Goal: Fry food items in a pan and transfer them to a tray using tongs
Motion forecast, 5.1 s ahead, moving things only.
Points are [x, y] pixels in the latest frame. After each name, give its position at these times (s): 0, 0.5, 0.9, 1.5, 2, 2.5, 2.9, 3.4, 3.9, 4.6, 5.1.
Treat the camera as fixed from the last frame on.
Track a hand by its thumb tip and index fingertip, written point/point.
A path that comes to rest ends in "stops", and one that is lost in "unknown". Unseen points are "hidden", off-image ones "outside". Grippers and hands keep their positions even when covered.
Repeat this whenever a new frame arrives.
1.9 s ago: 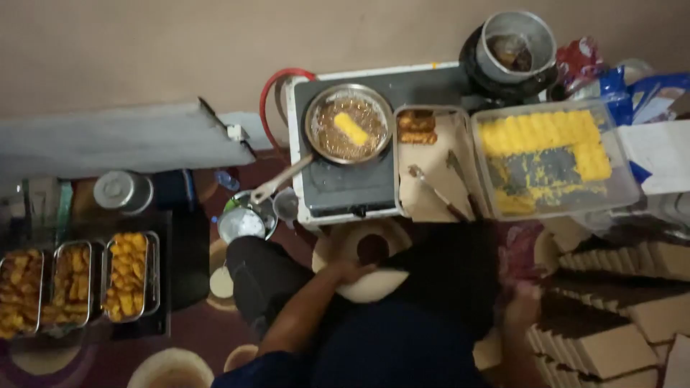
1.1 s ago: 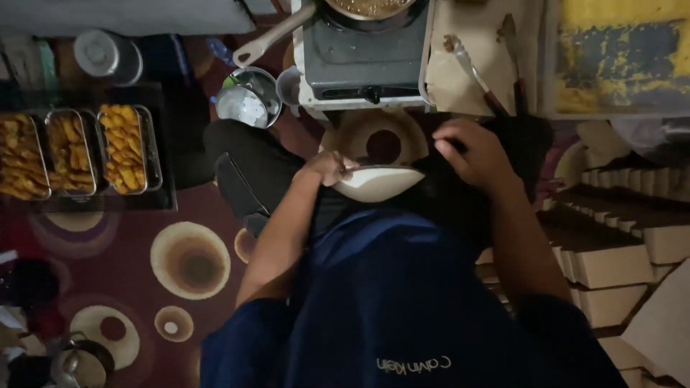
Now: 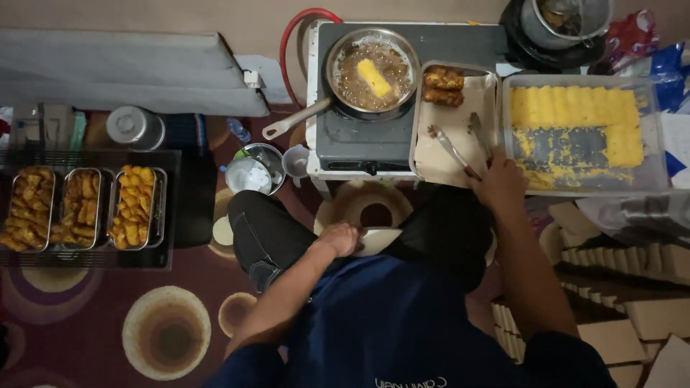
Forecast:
metal tongs with red and black handles: [471, 156] [474, 157] [491, 130] [401, 93] [396, 91] [397, 87] [410, 68] [406, 61] [407, 62] [414, 62] [407, 77]
left hand: [363, 232]/[353, 240] [363, 242]/[355, 236] [354, 242]/[348, 235] [291, 317]/[293, 286] [284, 325]/[286, 284] [285, 324]/[288, 283] stops
right hand: [467, 179]/[502, 149] [463, 177]/[499, 161] [474, 155]/[501, 153] [409, 113]/[424, 105] [402, 108]/[419, 98] [405, 99]/[418, 106] [414, 74]/[428, 95] [417, 68]/[423, 84] [417, 74]/[431, 92] [424, 67]/[435, 84] [427, 80]/[436, 83]

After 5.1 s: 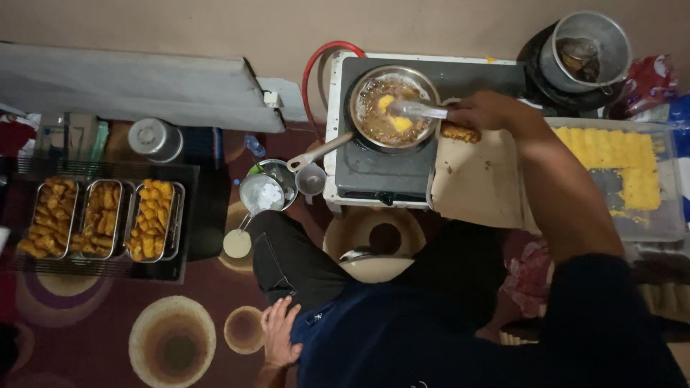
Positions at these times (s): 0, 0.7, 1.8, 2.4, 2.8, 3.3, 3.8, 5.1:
metal tongs with red and black handles: [427, 111] [452, 106] [422, 108] [423, 114] [413, 117] [414, 115] [413, 113] [422, 107]
left hand: [300, 346]/[299, 304] [318, 151]/[314, 140] [299, 122]/[297, 128] [294, 126]/[297, 113] [299, 159]/[286, 127] [288, 219]/[272, 211] [288, 216]/[277, 210] [297, 228]/[277, 211]
right hand: [448, 118]/[456, 119] [462, 126]/[467, 114] [425, 127]/[447, 127] [429, 124]/[447, 126] [425, 121]/[451, 114] [418, 125]/[452, 110] [428, 120]/[463, 106] [429, 113]/[456, 108]

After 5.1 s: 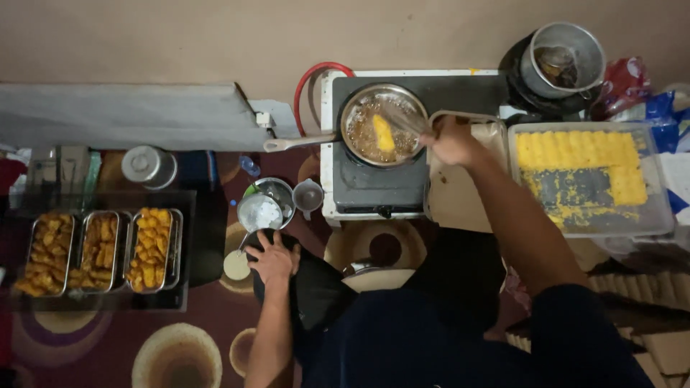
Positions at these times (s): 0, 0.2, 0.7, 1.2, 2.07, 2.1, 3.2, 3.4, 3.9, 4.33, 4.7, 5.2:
metal tongs with red and black handles: [412, 124] [405, 127] [411, 122] [412, 122] [412, 127] [407, 129] [411, 141] [411, 147] [410, 139] [411, 147] [402, 132] [413, 142]
left hand: [297, 248]/[276, 233] [299, 247]/[276, 233] [298, 250]/[276, 235] [298, 249]/[276, 234] [298, 248]/[276, 233] [298, 248]/[276, 233] [298, 248]/[276, 233] [299, 247]/[276, 233] [299, 248]/[277, 234] [297, 247]/[276, 234] [298, 249]/[276, 234] [299, 190]/[277, 166]
right hand: [419, 131]/[445, 123] [411, 138]/[436, 132] [407, 141]/[437, 133] [413, 136]/[441, 126] [412, 139]/[434, 122] [413, 139]/[435, 125] [417, 156]/[431, 133] [415, 167]/[436, 133] [415, 150]/[424, 130] [406, 171]/[428, 154] [412, 157]/[420, 123] [415, 152]/[436, 135]

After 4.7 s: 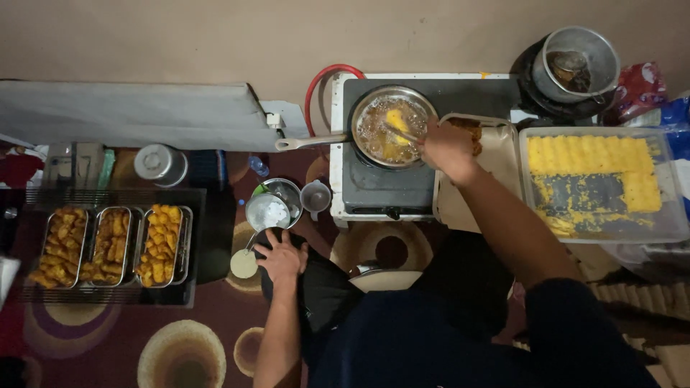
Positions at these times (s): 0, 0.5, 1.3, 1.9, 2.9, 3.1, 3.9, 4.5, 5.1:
metal tongs with red and black handles: [412, 133] [423, 142] [426, 133] [423, 137] [422, 137] [419, 136] [430, 140] [423, 135] [416, 125]
left hand: [306, 246]/[284, 231] [309, 188]/[287, 163] [323, 171]/[320, 167] [327, 170]/[320, 166] [329, 172]/[321, 166] [329, 171]/[321, 167] [332, 172]/[321, 168] [327, 171]/[322, 166] [323, 171]/[321, 166]
right hand: [422, 158]/[430, 124] [425, 152]/[446, 136] [426, 149]/[441, 135] [420, 149]/[429, 133] [425, 150]/[436, 125] [423, 148]/[435, 126] [442, 154]/[449, 133] [420, 137]/[429, 124] [417, 117]/[426, 134]

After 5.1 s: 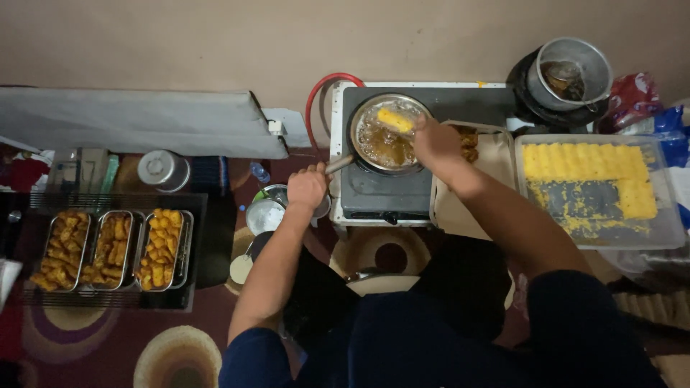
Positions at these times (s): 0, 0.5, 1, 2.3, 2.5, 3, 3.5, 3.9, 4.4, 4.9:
metal tongs with red and black handles: [412, 129] [429, 141] [425, 126] [419, 125] [415, 129] [417, 145] [425, 146] [417, 142] [432, 124] [425, 142]
yellow breaded roll: [395, 120] [398, 122] [398, 122] [393, 117] [389, 118] [388, 139] [394, 142] [389, 132] [397, 130] [397, 126]
left hand: [322, 175]/[320, 170] [325, 174]/[321, 170] [318, 216]/[305, 192] [299, 253]/[284, 243] stops
right hand: [413, 122]/[422, 139] [433, 150]/[446, 132] [437, 146]/[442, 118] [430, 139]/[446, 123] [426, 145]/[440, 132] [429, 156]/[440, 129] [438, 159]/[443, 130] [427, 155]/[443, 144] [446, 141]/[462, 122] [437, 155]/[455, 146]

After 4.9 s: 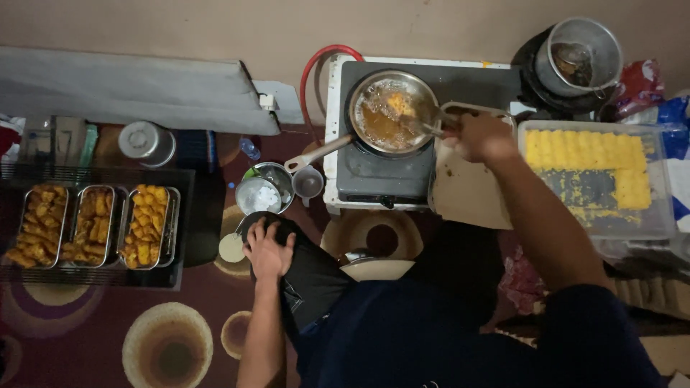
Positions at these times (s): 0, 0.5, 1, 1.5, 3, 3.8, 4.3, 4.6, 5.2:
metal tongs with red and black handles: [431, 124] [422, 125] [423, 123] [422, 123] [463, 116] [479, 198] stops
beige paper sheet: [377, 271] [377, 271] [377, 271] [377, 271] [377, 271] [377, 271] [366, 271] [358, 274] hidden
left hand: [293, 235]/[280, 226] [292, 236]/[279, 226] [292, 236]/[280, 227] [293, 237]/[280, 227] [292, 235]/[279, 226] [294, 234]/[279, 227] [294, 234]/[279, 225] [348, 264]/[331, 251] [392, 275]/[385, 255]
right hand: [443, 138]/[461, 129] [427, 141]/[445, 135] [433, 142]/[451, 120] [433, 144]/[444, 137] [465, 155]/[470, 144] [470, 224]/[498, 211] [398, 281]/[394, 261] [367, 264]/[366, 257] [365, 265]/[370, 270]

